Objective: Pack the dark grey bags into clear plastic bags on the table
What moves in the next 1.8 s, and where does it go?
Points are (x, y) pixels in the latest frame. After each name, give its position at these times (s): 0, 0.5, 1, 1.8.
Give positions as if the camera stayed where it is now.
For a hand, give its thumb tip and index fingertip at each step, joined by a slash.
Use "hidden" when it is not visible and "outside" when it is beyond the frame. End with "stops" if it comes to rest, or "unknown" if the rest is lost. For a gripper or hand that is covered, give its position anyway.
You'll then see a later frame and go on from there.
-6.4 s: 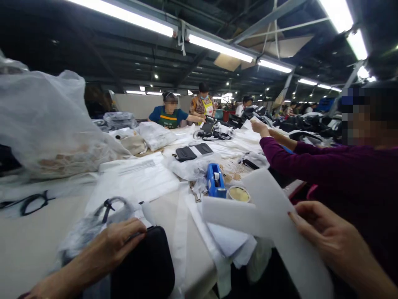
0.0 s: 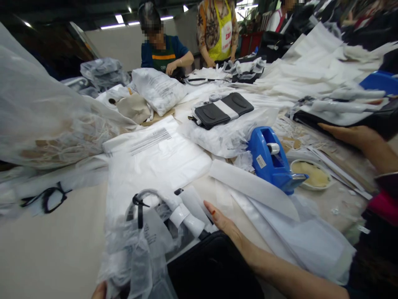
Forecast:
black handbag with plastic-wrapped handles: (177, 266) (176, 253) (180, 246) (167, 242)
right hand: (216, 213)/(204, 202) (219, 269)/(210, 205) (218, 253)/(208, 206) (213, 245)/(204, 214)

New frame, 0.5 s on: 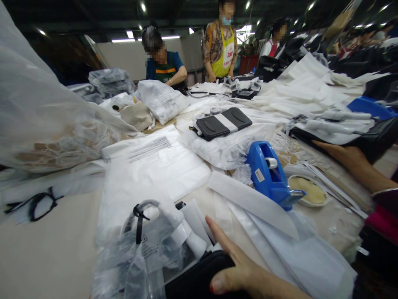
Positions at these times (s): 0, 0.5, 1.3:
black handbag with plastic-wrapped handles: (171, 272) (176, 264) (161, 259)
right hand: (217, 292)/(208, 219) (216, 273)/(206, 219) (209, 263)/(201, 228)

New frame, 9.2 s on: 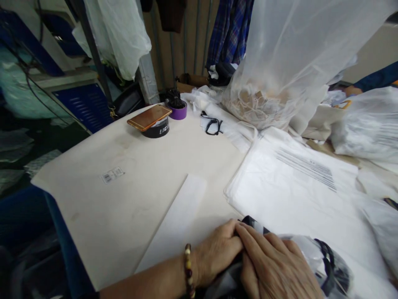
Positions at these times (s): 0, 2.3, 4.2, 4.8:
black handbag with plastic-wrapped handles: (280, 278) (278, 287) (264, 296) outside
white foam strip: (173, 226) (236, 243) (205, 263) (205, 261)
left hand: (248, 245)/(256, 239) (231, 270)/(232, 276) outside unknown
right hand: (251, 255)/(237, 231) (241, 252)/(232, 236) (231, 243)/(230, 226) (218, 263)/(226, 222)

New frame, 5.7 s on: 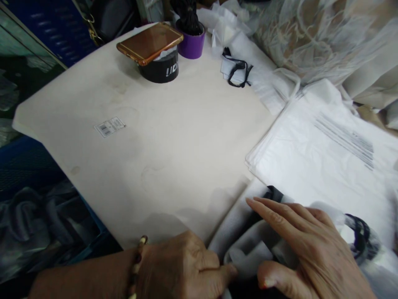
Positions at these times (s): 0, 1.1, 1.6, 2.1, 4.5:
black handbag with plastic-wrapped handles: (302, 274) (322, 261) (332, 262) (301, 262) (294, 237)
white foam strip: (230, 230) (242, 215) (261, 195) hidden hidden
left hand: (224, 298)/(235, 279) (244, 271)/(233, 250) (258, 211)/(247, 183) (247, 199)/(241, 178) unknown
right hand: (257, 271)/(249, 205) (248, 216)/(239, 201) (244, 214)/(245, 208) (266, 215)/(264, 202) (352, 246)/(336, 231)

